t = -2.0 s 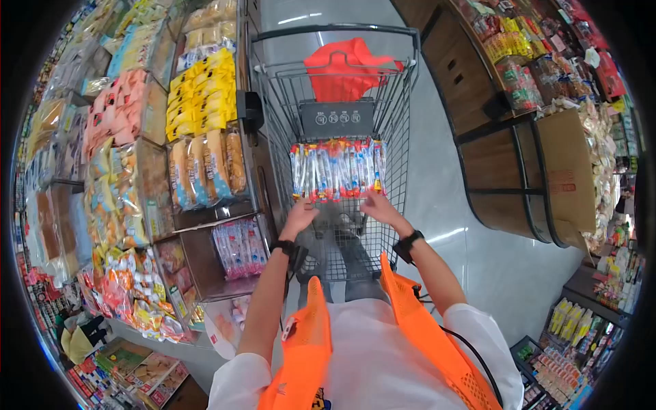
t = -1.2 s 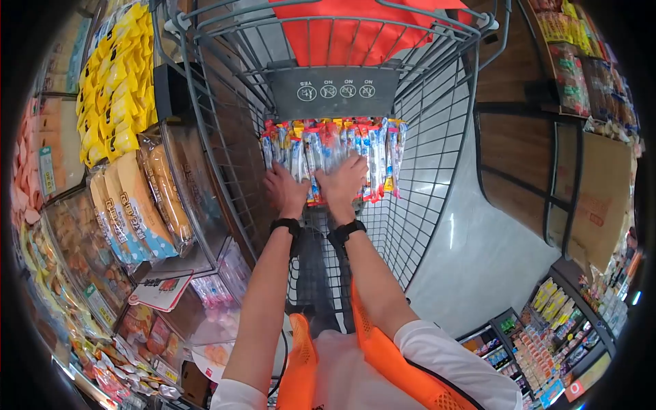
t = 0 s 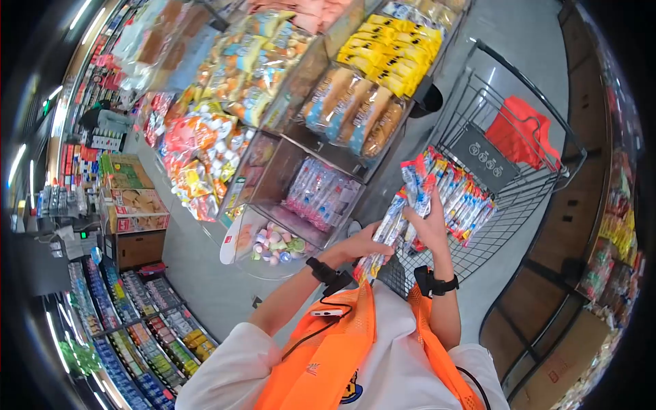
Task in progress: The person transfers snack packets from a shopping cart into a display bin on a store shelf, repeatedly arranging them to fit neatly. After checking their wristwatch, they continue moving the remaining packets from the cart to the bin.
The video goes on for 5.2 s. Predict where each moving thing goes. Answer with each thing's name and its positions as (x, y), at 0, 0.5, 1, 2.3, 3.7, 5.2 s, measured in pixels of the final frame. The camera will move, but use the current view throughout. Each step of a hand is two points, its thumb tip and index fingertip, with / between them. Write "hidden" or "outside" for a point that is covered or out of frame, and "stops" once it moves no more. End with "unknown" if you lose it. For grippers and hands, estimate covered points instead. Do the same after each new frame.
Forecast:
bunch of long snack stick packets: (382, 237) (295, 177) (302, 174) (299, 174) (309, 173) hidden
bunch of long snack stick packets: (418, 195) (376, 234) (347, 233) (326, 189) (331, 190) hidden
left hand: (393, 251)/(395, 237) (298, 188)/(292, 162) (305, 180)/(311, 168) (310, 185)/(305, 175) (304, 189)/(305, 174) (514, 258)/(501, 255)
right hand: (409, 207)/(419, 187) (367, 239)/(373, 233) (337, 233)/(345, 230) (319, 196)/(330, 181) (314, 198)/(323, 190) (458, 215)/(482, 217)

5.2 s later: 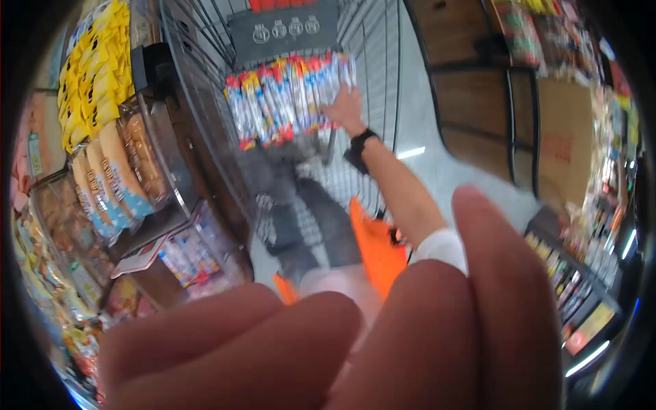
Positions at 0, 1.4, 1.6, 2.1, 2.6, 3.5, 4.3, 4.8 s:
bunch of long snack stick packets: hidden (257, 101) (259, 109) (171, 316) (168, 287) (162, 267) (165, 259) (164, 257)
bunch of long snack stick packets: hidden (339, 84) (336, 99) (273, 236) (188, 295) (192, 243) stops
left hand: outside/(381, 369) (270, 118)/(253, 103) (274, 128)/(257, 115) (203, 310)/(179, 299) (178, 276)/(165, 268) (185, 271)/(162, 248) (177, 254)/(158, 239) (179, 253)/(163, 237)
right hand: (318, 112)/(345, 86) (328, 103)/(348, 84) (327, 116)/(343, 92) (278, 266)/(265, 232) (184, 314)/(181, 287) (193, 272)/(185, 243) (185, 265)/(184, 245) (181, 268)/(182, 249)

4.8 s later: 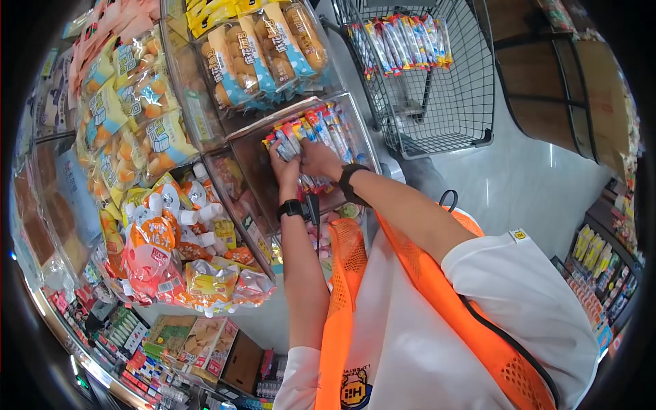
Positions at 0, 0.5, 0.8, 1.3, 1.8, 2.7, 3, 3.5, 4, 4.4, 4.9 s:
bunch of long snack stick packets: (287, 149) (290, 154) (286, 147) (284, 148) (301, 145) hidden hidden hidden hidden hidden hidden
bunch of long snack stick packets: hidden hidden hidden hidden hidden (389, 35) (387, 35) (409, 55) (349, 131) (288, 162) (289, 160)
bunch of long snack stick packets: hidden hidden hidden hidden hidden (425, 32) (422, 30) (429, 57) (407, 108) (328, 154) (326, 142)
left hand: (300, 154)/(283, 137) (292, 157)/(287, 142) (307, 157)/(304, 148) (294, 160)/(289, 159) (299, 166)/(297, 169) (403, 41)/(380, 29) (400, 43)/(378, 29) (416, 51)/(400, 41) (346, 155)/(328, 113) (298, 170)/(262, 147) (318, 167)/(288, 139)
right hand: (302, 165)/(307, 146) (315, 154)/(313, 135) (313, 158)/(311, 148) (300, 172)/(304, 138) (321, 158)/(318, 132) (409, 39)/(432, 24) (414, 38)/(429, 25) (419, 45)/(418, 45) (411, 117)/(394, 102) (320, 161)/(327, 137) (329, 168)/(318, 141)

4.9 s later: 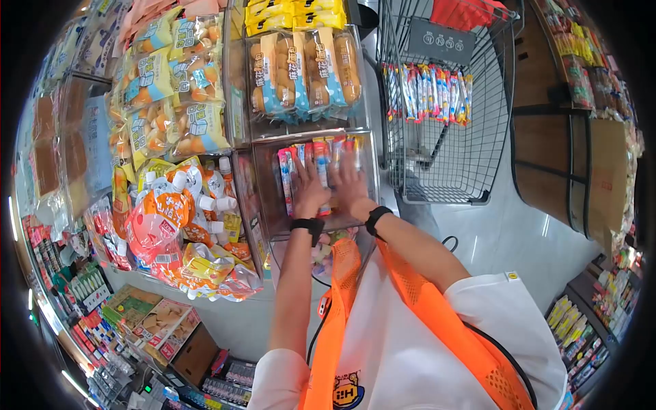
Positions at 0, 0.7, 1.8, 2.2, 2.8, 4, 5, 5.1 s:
bunch of long snack stick packets: (300, 176) (299, 178) (322, 161) hidden hidden hidden hidden hidden
bunch of long snack stick packets: (338, 169) (338, 170) (390, 149) hidden hidden hidden hidden hidden
bunch of long snack stick packets: hidden hidden hidden hidden (412, 89) (309, 182) (304, 171) (304, 174)
bunch of long snack stick packets: hidden hidden hidden hidden (450, 89) (351, 188) (340, 167) (343, 171)
left hand: (325, 189)/(305, 157) (313, 195)/(296, 183) (344, 191)/(332, 191) (440, 103)/(431, 87) (425, 99)/(401, 82) (331, 211)/(315, 190) (319, 180)/(302, 158) (314, 179)/(304, 159)
right hand: (335, 193)/(331, 166) (338, 200)/(336, 171) (392, 196)/(375, 189) (457, 101)/(462, 99) (438, 96)/(454, 89) (352, 211)/(350, 184) (331, 188)/(325, 168) (337, 192)/(332, 172)

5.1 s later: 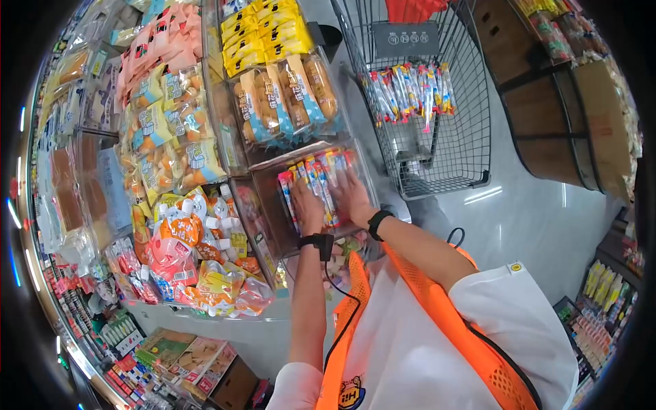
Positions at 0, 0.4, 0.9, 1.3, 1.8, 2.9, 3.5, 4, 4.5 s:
bunch of long snack stick packets: (338, 181) (337, 181) (335, 181) (334, 180) (334, 179) (360, 165) hidden hidden hidden
left hand: (313, 194)/(300, 178) (309, 200)/(296, 188) (315, 199)/(304, 188) (311, 199)/(295, 181) (307, 194)/(295, 188) (312, 186)/(300, 186) (412, 88)/(405, 92) (418, 91)/(392, 83) (422, 89)/(395, 84)
right hand: (337, 202)/(329, 185) (337, 195)/(332, 179) (337, 200)/(329, 187) (326, 201)/(316, 188) (323, 205)/(316, 193) (386, 177)/(369, 173) (441, 109)/(448, 103) (429, 89)/(451, 86) (430, 89)/(446, 82)

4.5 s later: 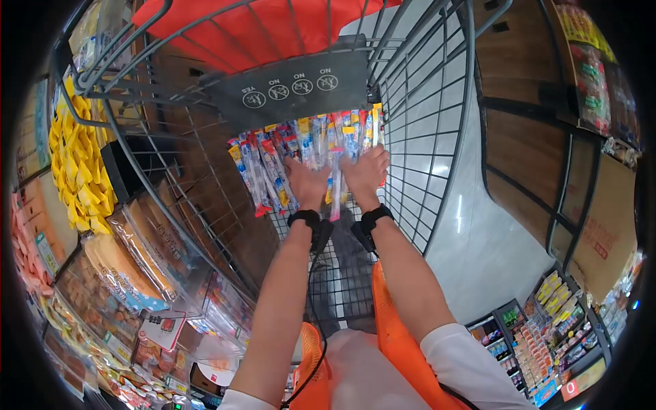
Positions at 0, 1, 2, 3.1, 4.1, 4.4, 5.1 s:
bunch of long snack stick packets: (308, 154) (256, 354) (189, 327) (186, 321) stops
bunch of long snack stick packets: (359, 146) (333, 270) (204, 335) (209, 326) (211, 330) (213, 324) (213, 322)
left hand: (328, 168)/(286, 157) (260, 377)/(245, 347) (203, 333)/(196, 318) (193, 323)/(181, 316) (180, 324)/(162, 316) (188, 322)/(171, 308) (208, 333)/(192, 312)
right hand: (346, 163)/(379, 148) (326, 283)/(327, 257) (215, 338)/(206, 321) (218, 333)/(210, 322) (218, 336)/(205, 322) (222, 335)/(209, 318) (222, 343)/(209, 321)

